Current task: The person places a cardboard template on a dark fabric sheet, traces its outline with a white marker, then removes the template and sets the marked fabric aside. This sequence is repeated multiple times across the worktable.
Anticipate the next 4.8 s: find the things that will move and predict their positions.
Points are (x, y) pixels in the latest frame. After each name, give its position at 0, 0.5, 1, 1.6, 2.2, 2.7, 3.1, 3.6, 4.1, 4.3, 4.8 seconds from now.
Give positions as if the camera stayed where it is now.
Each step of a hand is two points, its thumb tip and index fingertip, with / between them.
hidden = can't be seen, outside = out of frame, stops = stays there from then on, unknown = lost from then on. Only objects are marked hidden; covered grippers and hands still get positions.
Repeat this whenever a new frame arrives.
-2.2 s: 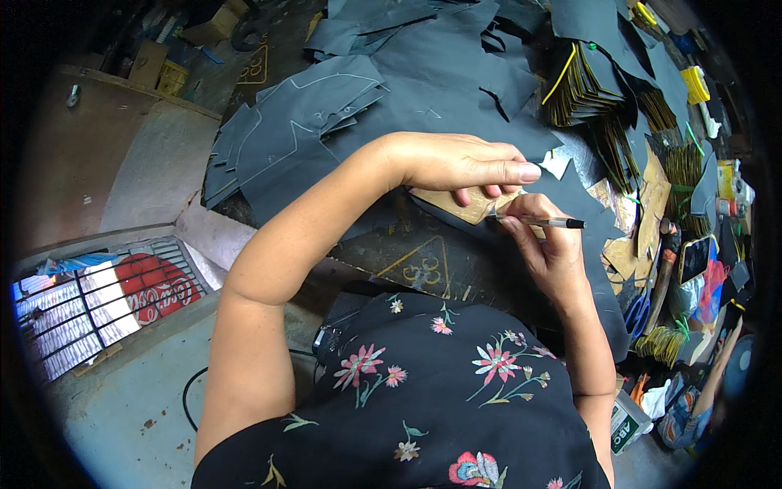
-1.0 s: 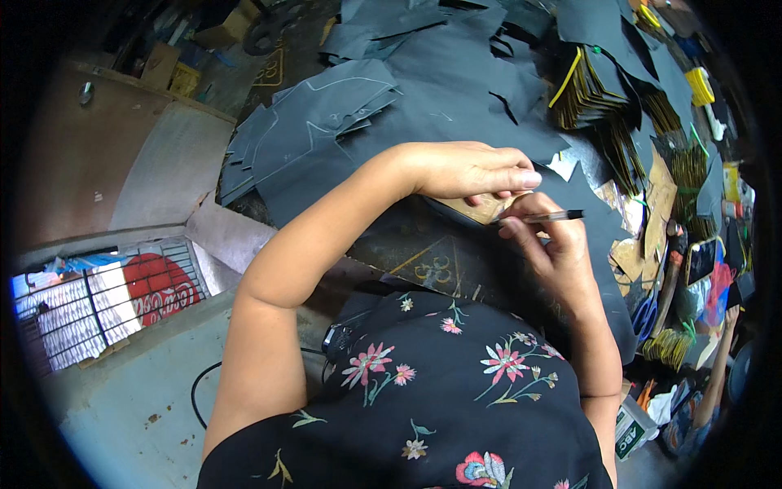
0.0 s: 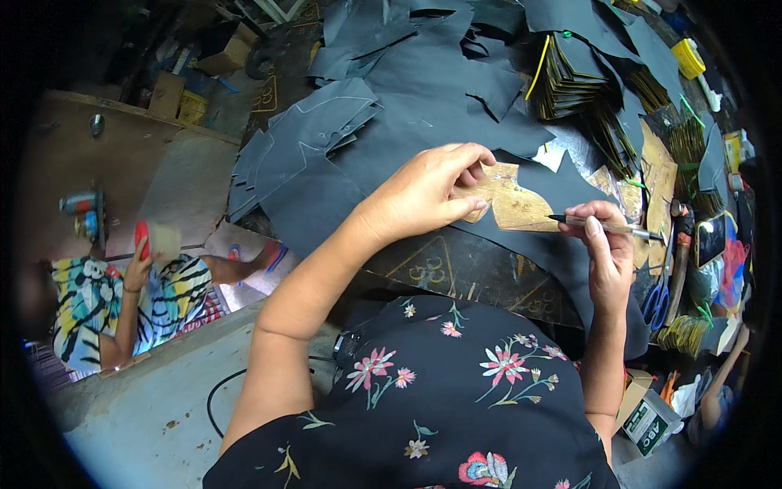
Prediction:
marking pen: (605, 226) (606, 233) (580, 231) (577, 240) (576, 240) (573, 237) (648, 228) (692, 297) (635, 272) (637, 261) (632, 251)
brown cardboard template: (503, 199) (495, 173) (470, 112) (470, 113) (471, 115) (472, 116) (521, 153) (685, 252) (658, 227) stops
long curved dark sheet with traced outline: (556, 244) (556, 244) (556, 244) (556, 244) (556, 244) (556, 244) (556, 244) (556, 244) (608, 243) (545, 194) (531, 186)
left hand: (483, 206)/(488, 163) (468, 189)/(452, 153) (447, 137)/(433, 123) (444, 136)/(432, 122) (445, 138)/(433, 124) (444, 138)/(433, 124) (471, 162)/(472, 148) (529, 184)/(530, 132) (538, 167)/(527, 156) (440, 95)/(423, 93) (401, 102)/(383, 101)
right hand: (586, 221)/(584, 212) (582, 219)/(586, 211) (532, 224)/(542, 227) (528, 230)/(539, 228) (528, 230)/(539, 228) (528, 228)/(536, 227) (624, 213)/(629, 178) (678, 292)/(673, 285) (624, 305)/(647, 276) (619, 295)/(640, 274) (613, 259)/(607, 266)

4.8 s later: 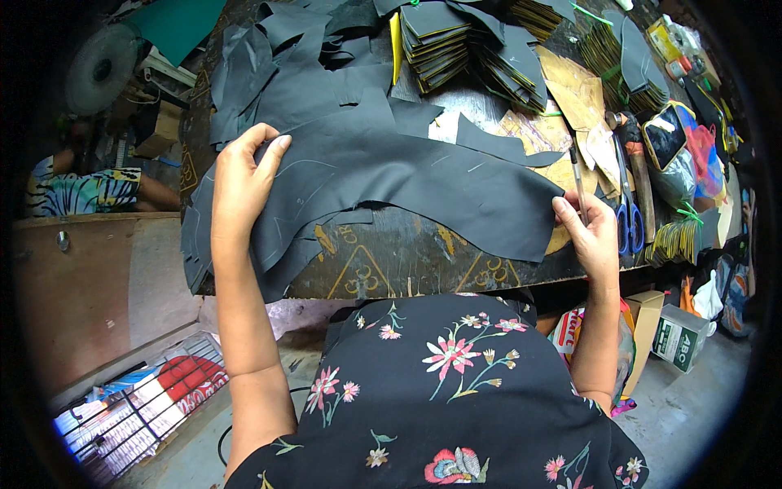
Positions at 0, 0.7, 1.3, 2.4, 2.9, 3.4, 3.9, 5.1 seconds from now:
marking pen: (577, 183) (579, 171) (620, 158) (635, 176) (647, 200) (651, 197) (613, 210) (648, 100)
long curved dark sheet with traced outline: (403, 171) (390, 171) (410, 170) (475, 203) (486, 232) (544, 241) (525, 247) (542, 87)
left hand: (287, 138)/(274, 143) (275, 152)/(260, 153) (287, 151)/(281, 154) (370, 201)/(357, 200) (393, 218)/(380, 214) (427, 298)/(433, 285) (414, 263)/(423, 248) (444, 84)/(461, 61)
right hand: (557, 200)/(556, 208) (557, 189)/(565, 207) (608, 185)/(604, 187) (631, 186)/(636, 200) (644, 220)/(653, 235) (638, 202)/(643, 194) (604, 241)/(618, 223) (650, 118)/(655, 114)

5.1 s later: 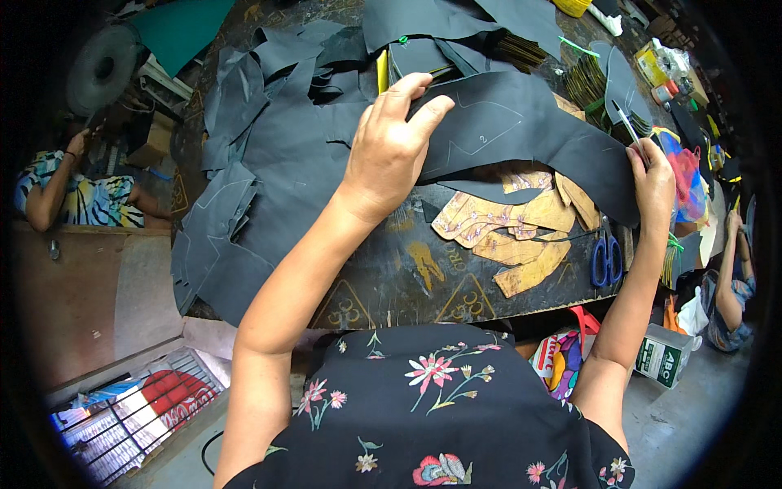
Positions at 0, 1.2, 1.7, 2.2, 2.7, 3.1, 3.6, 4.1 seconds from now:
marking pen: (631, 131) (585, 194) (566, 195) (546, 195) (524, 196) (520, 206) (462, 195) (389, 174)
brown cardboard template: hidden (581, 201) (619, 198) (499, 244) (463, 224) (462, 226) (411, 234) (411, 234)
long curved dark sheet with traced outline: (525, 122) (519, 138) stops
broad dark leather sheet: (299, 165) (299, 165) (299, 165) (299, 165) (299, 165) (299, 165) (299, 165) (323, 174)
left hand: (428, 124)/(445, 103) (427, 227)/(447, 192) (409, 254)/(420, 223) (351, 249)/(353, 224) (201, 176)/(202, 163) (249, 169)/(250, 157) (362, 221)/(348, 206) (302, 188)/(300, 152)
right hand: (632, 149)/(638, 144) (576, 223)/(593, 192) (664, 210)/(666, 199) (630, 226)/(602, 232) (535, 216)/(533, 204) (532, 231)/(532, 226) (481, 209)/(466, 195) (410, 183)/(383, 151)

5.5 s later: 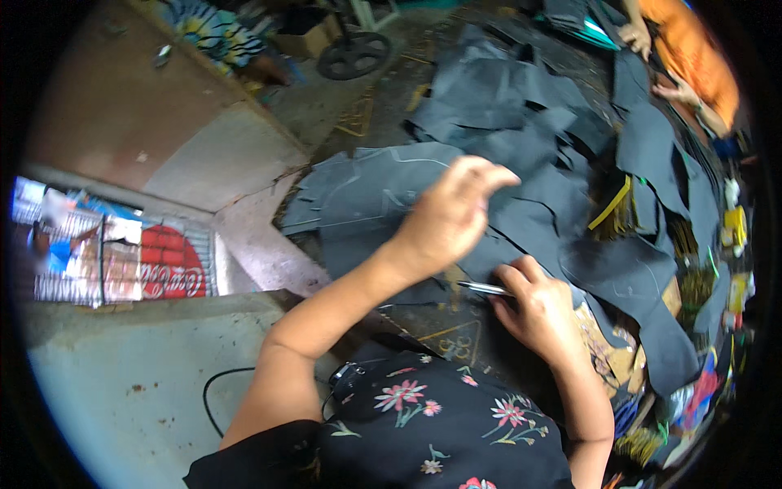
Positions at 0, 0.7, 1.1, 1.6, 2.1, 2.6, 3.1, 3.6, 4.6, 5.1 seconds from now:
marking pen: (486, 289) (542, 273) (515, 265) (516, 265) (526, 270) (527, 269) (531, 270) (535, 271) (527, 268) (527, 266)
broad dark leather sheet: (513, 232) (512, 197) (452, 244) stops
dark leather piece with pointed flap: (470, 98) (470, 98) (470, 98) (488, 103) (528, 203) (495, 208) stops
small dark leather offcut: (554, 88) (554, 88) (554, 88) (554, 88) (554, 88) (554, 88) (551, 110) (559, 153) hidden hidden
dark leather piece with suede back: hidden hidden hidden hidden (492, 69) (492, 69) (492, 69) (492, 69) (558, 110) (515, 90)
rounded dark leather sheet: hidden hidden hidden hidden hidden hidden hidden hidden (474, 81) (470, 60)
left hand: (475, 203)/(511, 178) (516, 261)/(530, 243) (483, 124)/(488, 108) (529, 109)/(523, 74) (577, 204)/(583, 180) (471, 84)/(449, 74) (531, 153)/(530, 148) (544, 197)/(553, 180) (530, 141)/(534, 133) (466, 87)/(448, 66)
right hand: (502, 299)/(504, 278) (553, 288)/(553, 267) (519, 280)/(527, 242) (517, 279)/(524, 244) (520, 284)/(526, 249) (521, 282)/(527, 248) (532, 288)/(533, 252) (530, 286)/(534, 252) (524, 282)/(529, 248) (524, 281)/(529, 247)

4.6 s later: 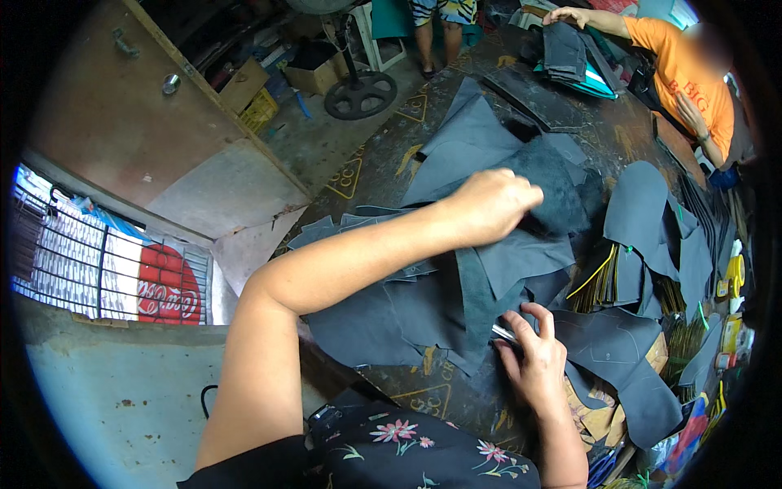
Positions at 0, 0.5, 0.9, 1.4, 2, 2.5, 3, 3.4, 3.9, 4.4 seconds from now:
marking pen: (505, 334) (505, 332) (504, 328) (604, 289) (576, 328) (569, 345) (565, 347) (560, 345) (464, 234) (480, 237)
dark leather piece with suede back: (544, 181) (505, 154) (505, 154) hidden hidden hidden hidden hidden hidden hidden
rounded dark leather sheet: (464, 144) (465, 118) (481, 37) (568, 196) (543, 247) stops
dark leather sheet with white dashes: hidden hidden hidden (450, 138) (450, 138) (452, 143) (466, 118) (466, 148) (495, 131) (443, 56)
left hand: (518, 206)/(521, 198) (460, 145)/(444, 122) (447, 35)/(442, 13) (531, 185)/(534, 129) (438, 128)/(434, 128) (438, 142)/(426, 127) (447, 107)/(449, 107) (442, 139)/(435, 129) (454, 107)/(460, 99) outside
right hand: (501, 346)/(508, 314) (501, 345)/(508, 314) (500, 343)/(510, 312) (580, 301)/(578, 253) (545, 344)/(548, 338) (542, 360)/(544, 349) (537, 364)/(540, 351) (533, 360)/(537, 346) (461, 251)/(475, 218) (475, 261)/(491, 228)

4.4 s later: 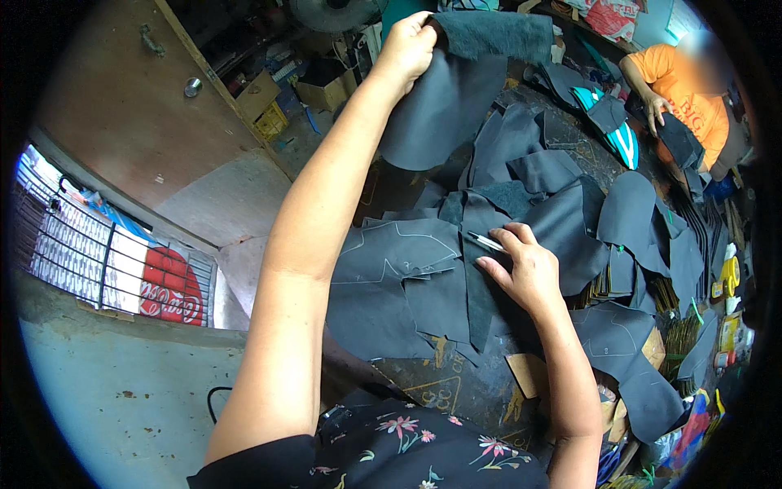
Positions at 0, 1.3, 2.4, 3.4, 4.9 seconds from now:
marking pen: (486, 242) (542, 363) (592, 395) (624, 396) (642, 406)
brown cardboard template: (529, 375) (529, 375) (529, 375) (605, 397) (618, 382)
dark leather sheet with white dashes: (458, 79) (515, 305) (538, 336) (522, 339) (523, 359)
left hand: (435, 27)/(451, 20) (487, 290)/(489, 247) (493, 377)/(494, 370) (472, 264)/(491, 235) (493, 345)/(506, 327)
right hand: (482, 264)/(496, 234) (529, 381)/(516, 366) (565, 414)/(584, 405) (606, 404)/(609, 402) (622, 410)/(623, 407)

